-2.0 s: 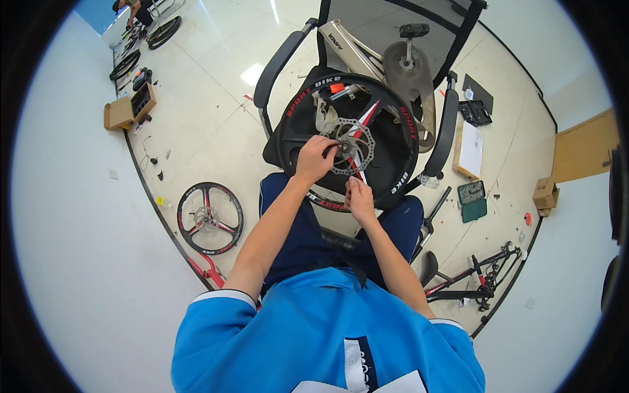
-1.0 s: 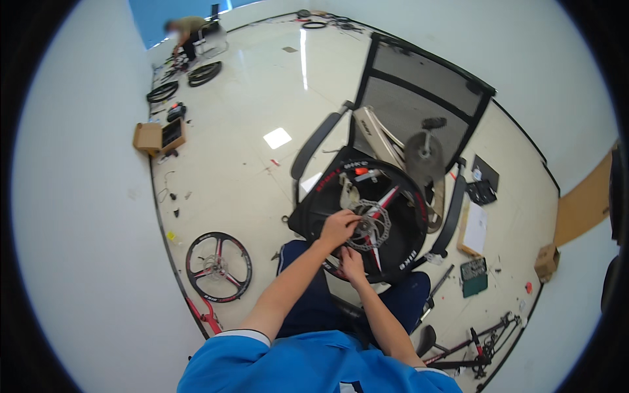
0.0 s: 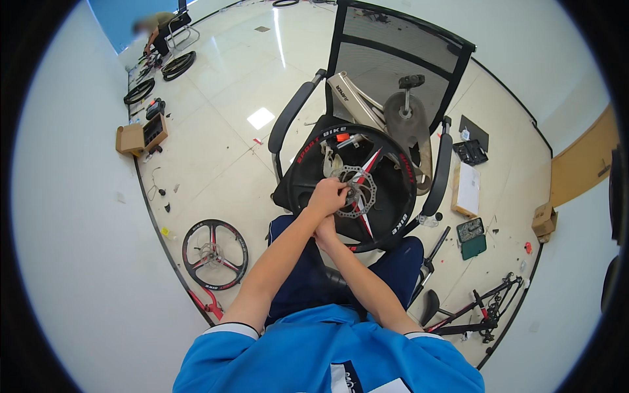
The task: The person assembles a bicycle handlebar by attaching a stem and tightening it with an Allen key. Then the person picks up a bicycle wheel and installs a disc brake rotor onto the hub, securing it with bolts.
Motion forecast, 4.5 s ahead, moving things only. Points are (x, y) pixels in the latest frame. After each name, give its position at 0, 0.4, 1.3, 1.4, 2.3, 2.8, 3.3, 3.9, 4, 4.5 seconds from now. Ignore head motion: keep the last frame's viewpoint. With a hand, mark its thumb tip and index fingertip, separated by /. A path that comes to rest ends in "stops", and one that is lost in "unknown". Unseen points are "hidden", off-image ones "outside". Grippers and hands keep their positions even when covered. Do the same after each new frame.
red and black handled pliers: hidden hidden hidden hidden (330, 212) (331, 212) (330, 214) (343, 215) stops
right hand: (314, 206)/(311, 209) (307, 199)/(304, 200) (316, 197)/(309, 206) (317, 202)/(312, 213) (329, 207)/(329, 223) (332, 208)/(329, 223) (334, 210)/(327, 222) (344, 211)/(340, 228) (344, 211)/(341, 228) (348, 211)/(352, 230)

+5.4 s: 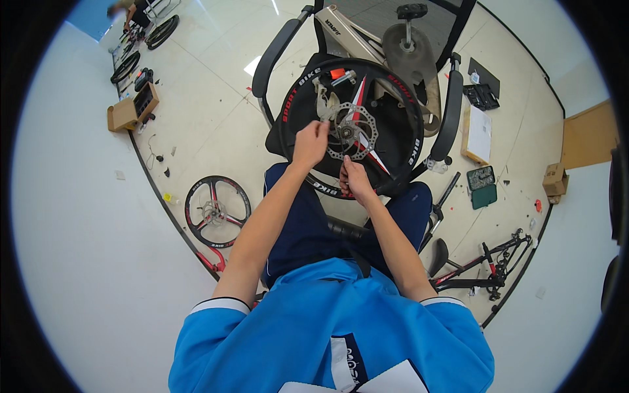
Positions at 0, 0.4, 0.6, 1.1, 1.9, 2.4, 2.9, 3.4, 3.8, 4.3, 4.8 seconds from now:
red and black handled pliers: (346, 160) (344, 160) (346, 161) (357, 159) (361, 153) (358, 149) (333, 157) (328, 158) (335, 159) (364, 150) (340, 163)
left hand: (328, 124)/(323, 130) (333, 115)/(326, 119) (335, 116)/(329, 122) (335, 115)/(331, 119) (334, 117)/(329, 120) (338, 134)/(338, 127) stops
right hand: (345, 155)/(344, 176) (341, 157)/(346, 177) (343, 158)/(346, 181) (358, 150)/(359, 174) (360, 148)/(366, 166) (360, 145)/(360, 161) (335, 153)/(330, 168) (329, 156)/(318, 167) (337, 157)/(330, 168) (365, 149)/(362, 162) (340, 163)/(336, 173)

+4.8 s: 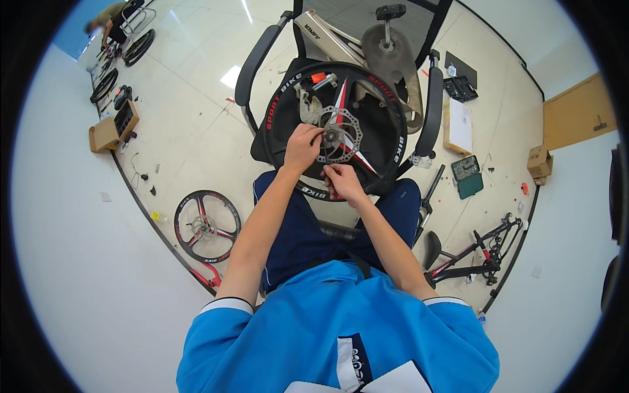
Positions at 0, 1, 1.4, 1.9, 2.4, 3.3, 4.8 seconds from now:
red and black handled pliers: (326, 167) (351, 158) (335, 232) (346, 226) (350, 213) (349, 192) (341, 160)
small black Allen key: (323, 134) (317, 147) (324, 230) (326, 227) (328, 215) (335, 199) (328, 166)
left hand: (320, 134)/(322, 130) (316, 151)/(314, 149) (329, 226)/(323, 227) (332, 226)/(324, 226) (337, 219)/(335, 209) (342, 202)/(341, 196) (331, 167)/(331, 161)
right hand: (326, 167)/(324, 177) (350, 163)/(349, 163) (331, 234)/(333, 228) (342, 230)/(344, 223) (339, 220)/(343, 216) (339, 196)/(343, 189) (336, 162)/(336, 152)

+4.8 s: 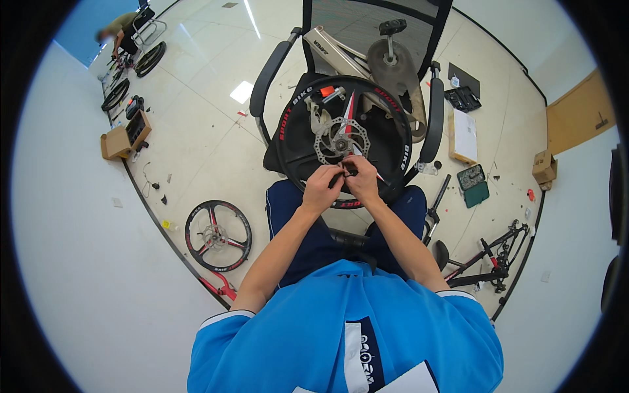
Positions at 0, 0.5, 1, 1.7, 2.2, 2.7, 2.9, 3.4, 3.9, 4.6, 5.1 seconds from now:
red and black handled pliers: (351, 169) (350, 165) (351, 165) (352, 162) (347, 163) (341, 162) (334, 167) (337, 160) hidden hidden (345, 165)
small black Allen key: (338, 174) (337, 169) (340, 165) hidden hidden hidden hidden hidden hidden hidden (330, 159)
left hand: (342, 176)/(342, 169) (342, 170)/(342, 161) (342, 166)/(343, 159) (342, 159)/(341, 154) (340, 157)/(339, 153) (333, 155)/(333, 159) (331, 160)/(331, 164) (341, 157)/(342, 155) (338, 157)/(337, 157) (335, 160)/(335, 159) (337, 160)/(338, 152)
right hand: (346, 171)/(346, 162) (344, 167)/(345, 159) (346, 165)/(344, 156) (341, 157)/(348, 149) (339, 156)/(343, 151) (332, 155)/(337, 148) (326, 162)/(332, 151) (332, 164)/(337, 153) (330, 156)/(332, 147) (319, 160)/(323, 162) (338, 163)/(340, 157)

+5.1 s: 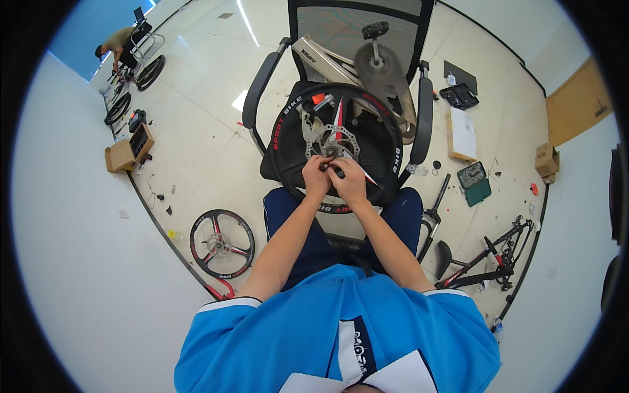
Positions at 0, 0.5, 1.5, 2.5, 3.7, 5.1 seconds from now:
left hand: (331, 166)/(331, 158) (330, 166)/(334, 156) (335, 163)/(331, 163) (331, 160)/(328, 162) (320, 175)/(320, 170) (331, 166)/(332, 159)
right hand: (330, 169)/(333, 164) (332, 168)/(332, 162) (326, 165)/(325, 150) (323, 164)/(319, 151) (327, 169)/(326, 161) (336, 175)/(338, 171)

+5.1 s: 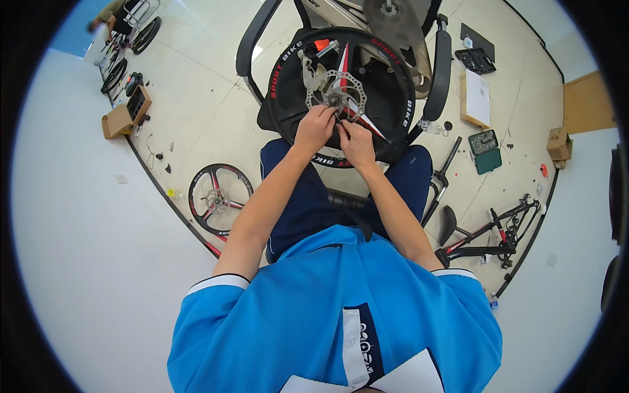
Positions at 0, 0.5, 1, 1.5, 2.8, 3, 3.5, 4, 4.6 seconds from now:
red and black handled pliers: (341, 125) (340, 124) (338, 125) (340, 126) (347, 115) (347, 114) (349, 114) (350, 112) (349, 105)
left hand: (333, 117)/(334, 109) (331, 114)/(333, 107) (329, 114)/(331, 108) (330, 114)/(332, 108) (336, 112)/(336, 107) (339, 109)/(340, 104) (340, 109)/(340, 104) (342, 109)/(342, 105) (341, 98)/(342, 92)
right hand: (339, 126)/(341, 122) (337, 124)/(339, 121) (335, 125)/(336, 123) (335, 125)/(338, 119) (346, 121)/(346, 119) (347, 119)/(347, 116) (344, 118)/(347, 114) (353, 115)/(354, 113) (348, 106)/(348, 104)

